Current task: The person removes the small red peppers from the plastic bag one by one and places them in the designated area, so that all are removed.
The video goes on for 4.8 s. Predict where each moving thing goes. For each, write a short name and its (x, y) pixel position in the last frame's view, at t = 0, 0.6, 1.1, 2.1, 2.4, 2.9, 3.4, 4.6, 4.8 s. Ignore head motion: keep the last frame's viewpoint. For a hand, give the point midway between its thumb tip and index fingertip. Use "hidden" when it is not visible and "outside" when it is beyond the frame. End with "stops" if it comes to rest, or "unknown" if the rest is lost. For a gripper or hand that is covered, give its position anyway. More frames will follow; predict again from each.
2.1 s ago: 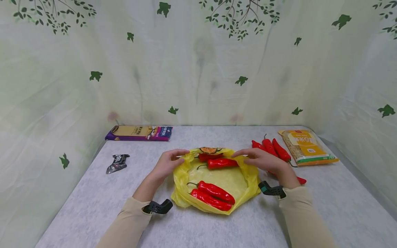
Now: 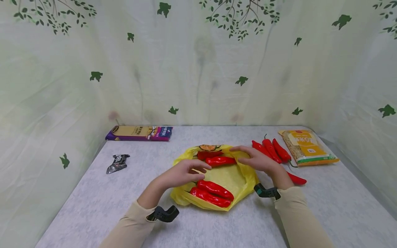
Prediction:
red pepper: (215, 189) (215, 189) (215, 189) (218, 178) (218, 166) (199, 148) (177, 136) (150, 145) (150, 145)
left hand: (202, 174) (208, 184) (209, 186) (210, 176) (206, 167) (189, 147) (166, 135) (142, 144) (141, 145)

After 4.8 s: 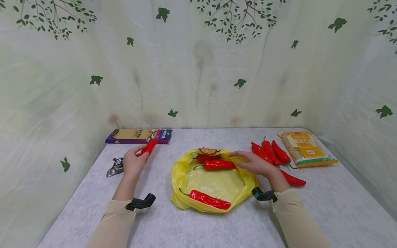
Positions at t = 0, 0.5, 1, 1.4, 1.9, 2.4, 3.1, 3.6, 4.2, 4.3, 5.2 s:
red pepper: (150, 147) (147, 153) (151, 156) stops
red pepper: (209, 200) (209, 200) (209, 200) (209, 200) (209, 200) (209, 200) (209, 200) (209, 200) (210, 200) (210, 200) (210, 182)
left hand: (141, 148) (141, 152) (139, 150) (140, 140) (155, 138) (177, 146) (200, 174) (204, 190) (203, 198) (203, 198) (202, 180)

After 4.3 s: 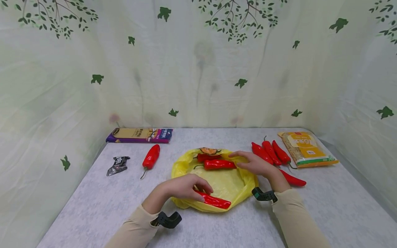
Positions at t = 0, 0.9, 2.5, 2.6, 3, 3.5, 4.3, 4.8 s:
red pepper: (210, 200) (210, 182) (169, 141) (168, 142) (171, 147) (171, 152) (167, 153) (165, 153)
left hand: (203, 197) (202, 180) (162, 143) (161, 143) (164, 149) (166, 154) (163, 157) (162, 154)

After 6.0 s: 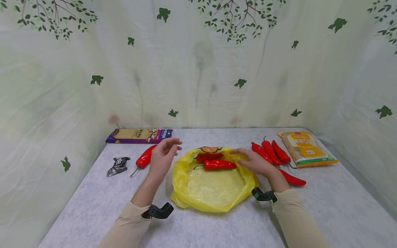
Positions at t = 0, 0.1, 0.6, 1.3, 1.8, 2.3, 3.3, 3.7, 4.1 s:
red pepper: (219, 165) (219, 165) (219, 165) (219, 165) (219, 166) (219, 170) (214, 177) (211, 174) (208, 167)
left hand: (173, 143) (176, 144) (193, 156) (199, 164) (201, 169) (203, 175) (202, 177) (200, 172) (198, 167)

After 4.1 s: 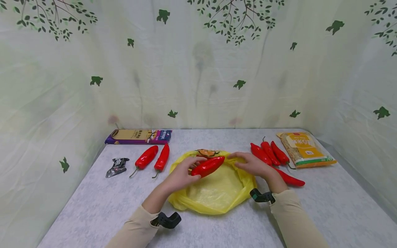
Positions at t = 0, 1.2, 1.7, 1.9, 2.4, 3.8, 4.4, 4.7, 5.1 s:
red pepper: (207, 167) (182, 140) (170, 142) (167, 142) (154, 147) (131, 177) stops
left hand: (198, 168) (175, 142) (164, 139) (163, 140) (151, 145) (127, 175) (126, 165) (132, 156) (140, 151)

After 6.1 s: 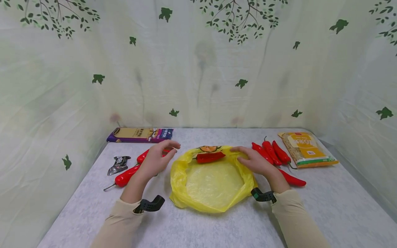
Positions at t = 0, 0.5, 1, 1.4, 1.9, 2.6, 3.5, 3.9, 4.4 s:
red pepper: (210, 158) (210, 158) (210, 158) (210, 156) (212, 159) (217, 163) (217, 169) (215, 168) (205, 167)
left hand: (173, 149) (188, 156) (200, 160) (201, 158) (203, 161) (208, 167) (207, 171) (204, 170) (194, 170)

